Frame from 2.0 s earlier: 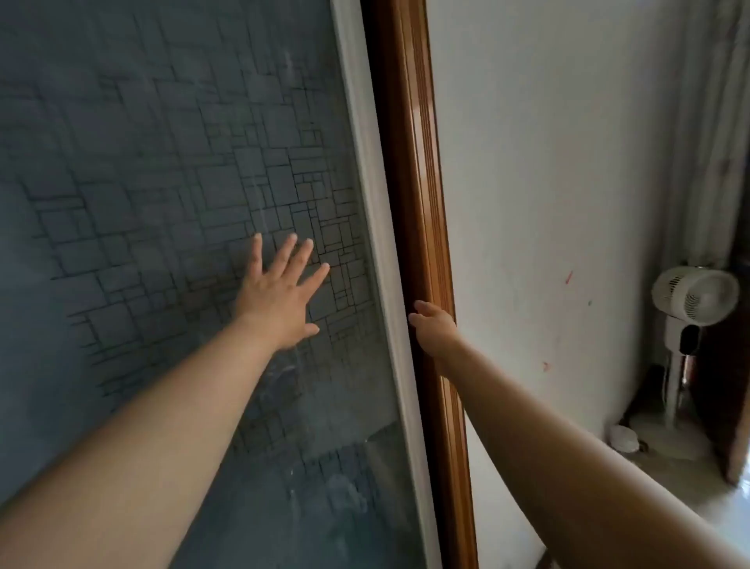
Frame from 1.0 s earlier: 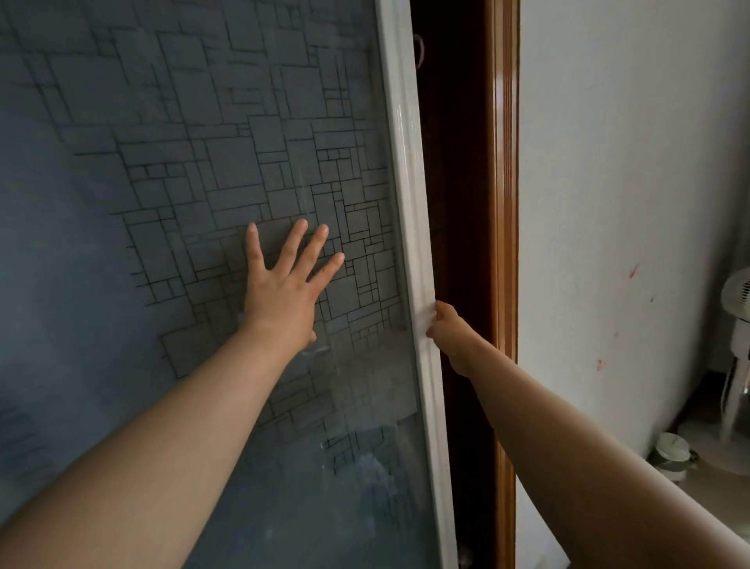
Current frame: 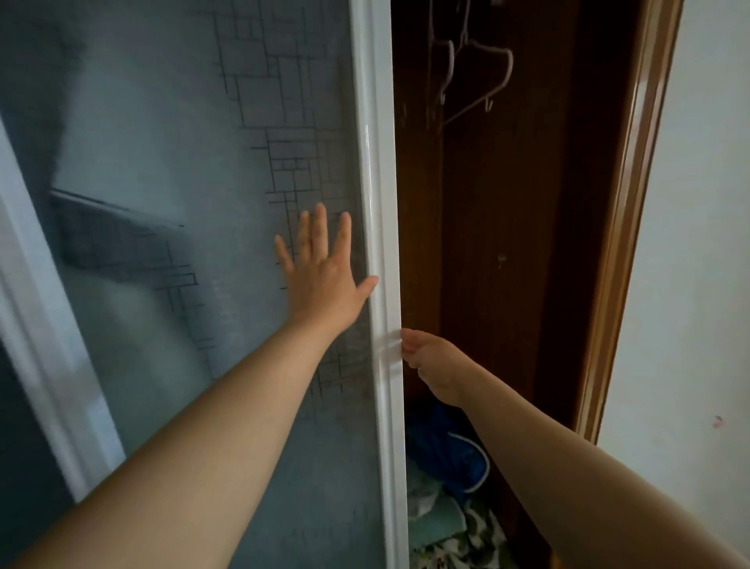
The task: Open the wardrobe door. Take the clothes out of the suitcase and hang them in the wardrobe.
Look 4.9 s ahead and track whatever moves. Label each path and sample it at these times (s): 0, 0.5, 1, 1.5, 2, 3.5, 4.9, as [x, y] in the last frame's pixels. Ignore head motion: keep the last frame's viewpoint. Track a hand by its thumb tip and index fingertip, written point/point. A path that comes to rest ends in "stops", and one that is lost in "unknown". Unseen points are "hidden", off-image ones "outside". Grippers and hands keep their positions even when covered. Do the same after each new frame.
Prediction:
patterned frosted glass sliding door: [205, 287] [169, 284] [133, 303] [98, 308] [82, 256] hidden hidden
left hand: [377, 271]/[342, 208] [349, 248]/[284, 175] [280, 252]/[201, 178] [201, 256]/[129, 189] [134, 263]/[66, 195] [615, 464]/[598, 443] outside
right hand: [408, 357]/[386, 342] [365, 372]/[337, 349] [316, 389]/[278, 361] [263, 402]/[215, 376] [196, 405]/[165, 380] outside/[732, 508] outside

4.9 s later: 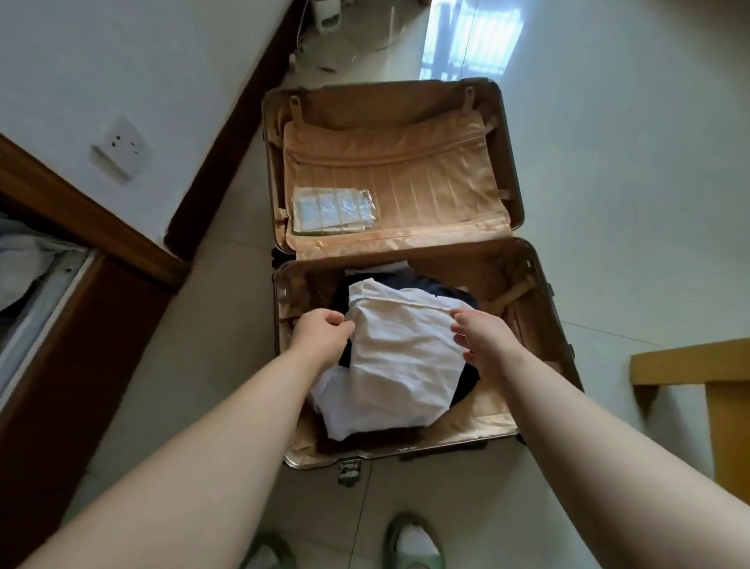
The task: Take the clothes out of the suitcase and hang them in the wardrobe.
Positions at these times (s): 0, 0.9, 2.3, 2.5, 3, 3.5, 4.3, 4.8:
left hand: [354, 322]/[346, 318] [386, 327]/[393, 320] unknown
right hand: [457, 320]/[441, 320] [449, 335]/[445, 328] unknown

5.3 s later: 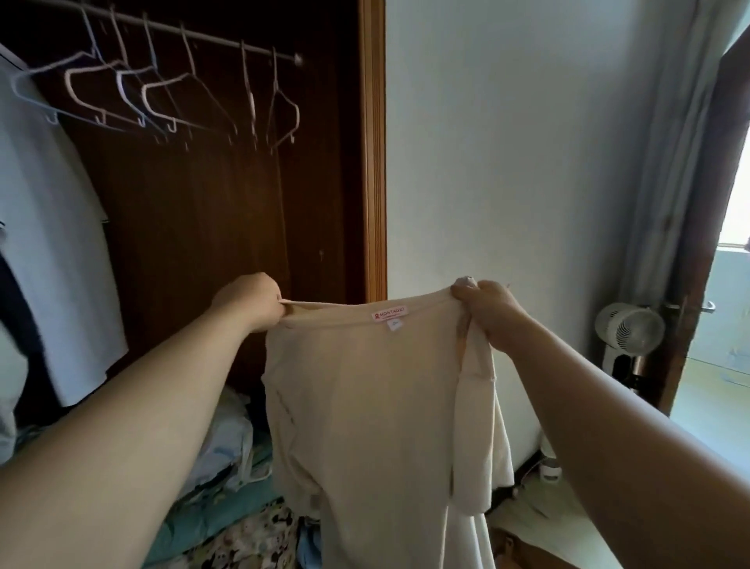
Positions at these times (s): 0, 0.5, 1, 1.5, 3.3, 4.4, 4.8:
cream T-shirt: [381, 434] [334, 386] [280, 305] [269, 279] [269, 265] [276, 336] [268, 341]
pink plastic hanger: [282, 117] [282, 117] [282, 117] [282, 117] [296, 112] [291, 216] [303, 242]
left hand: [282, 307]/[282, 316] [346, 272]/[350, 248] [273, 203]/[274, 200] [247, 189]/[242, 188] [253, 181]/[258, 187] [257, 223]/[261, 237] [267, 243]/[271, 247]
right hand: [451, 289]/[457, 300] [343, 230]/[343, 236] [302, 225]/[302, 229] [281, 191]/[280, 200] [321, 119]/[318, 123] [341, 230]/[344, 241] [318, 225]/[315, 232]

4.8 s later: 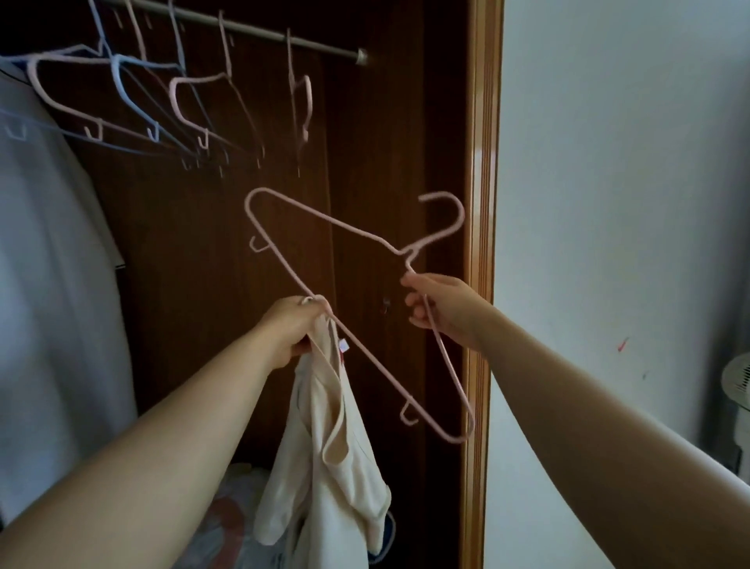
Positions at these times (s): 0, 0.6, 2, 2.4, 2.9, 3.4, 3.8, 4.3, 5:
cream T-shirt: [328, 469] [299, 461] [347, 421] [329, 410] [296, 413] [299, 414] [300, 406] [313, 402] [321, 413]
pink plastic hanger: [375, 299] [395, 344] [378, 272] [359, 261] [287, 264] [276, 269] [275, 261] [279, 256] [324, 273]
left hand: [326, 305]/[332, 309] [261, 290]/[270, 296] [356, 247]/[351, 249] [338, 235]/[335, 239] [263, 243]/[261, 250] [255, 247]/[248, 255] [255, 243]/[251, 250] [257, 244]/[258, 250] [308, 250]/[304, 260]
right hand: [407, 279]/[399, 288] [424, 302]/[416, 315] [388, 345]/[407, 347] [376, 372]/[387, 364] [434, 332]/[437, 328] [439, 322]/[444, 317] [439, 310]/[446, 306] [445, 314]/[448, 308] [389, 269]/[382, 272]

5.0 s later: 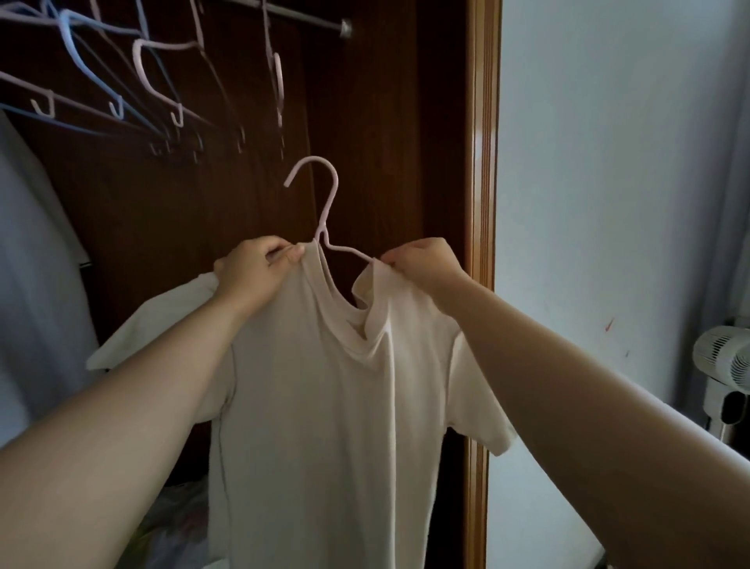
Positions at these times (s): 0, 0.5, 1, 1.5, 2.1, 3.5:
cream T-shirt: [328, 417] [359, 382] [377, 301] [345, 204] [344, 213] [403, 245]
pink plastic hanger: [326, 264] [345, 217] [350, 135] [325, 63] [322, 91] [392, 99]
left hand: [302, 240]/[297, 250] [232, 245]/[230, 251] [315, 214]/[314, 210] [352, 184]/[352, 177] [351, 195]/[357, 188] [533, 423]/[509, 401]
right hand: [390, 257]/[382, 261] [442, 209]/[433, 214] [449, 121]/[436, 128] [401, 34]/[391, 40] [384, 65]/[378, 71] [643, 424]/[637, 431]

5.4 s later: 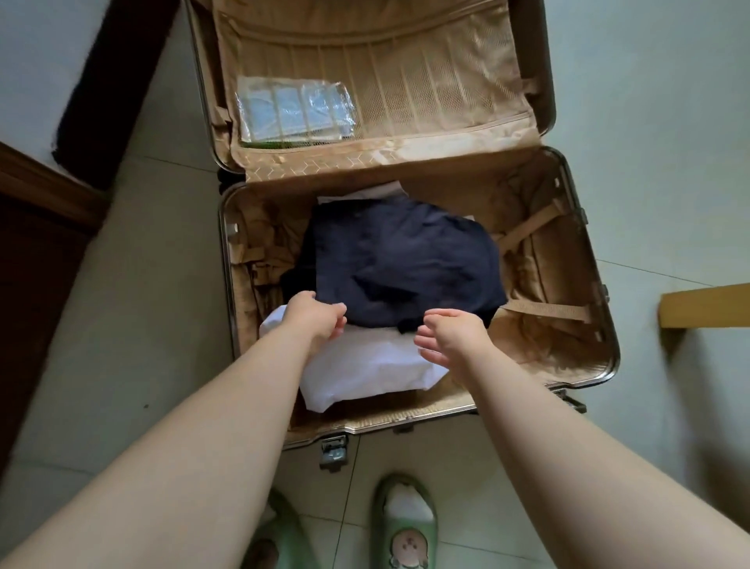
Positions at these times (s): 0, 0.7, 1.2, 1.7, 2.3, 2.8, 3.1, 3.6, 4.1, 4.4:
dark navy T-shirt: [404, 264] [374, 251] hidden hidden hidden hidden hidden hidden hidden hidden
left hand: [343, 305]/[330, 298] [280, 340]/[277, 349] unknown
right hand: [427, 329]/[421, 319] [418, 199]/[395, 202] unknown

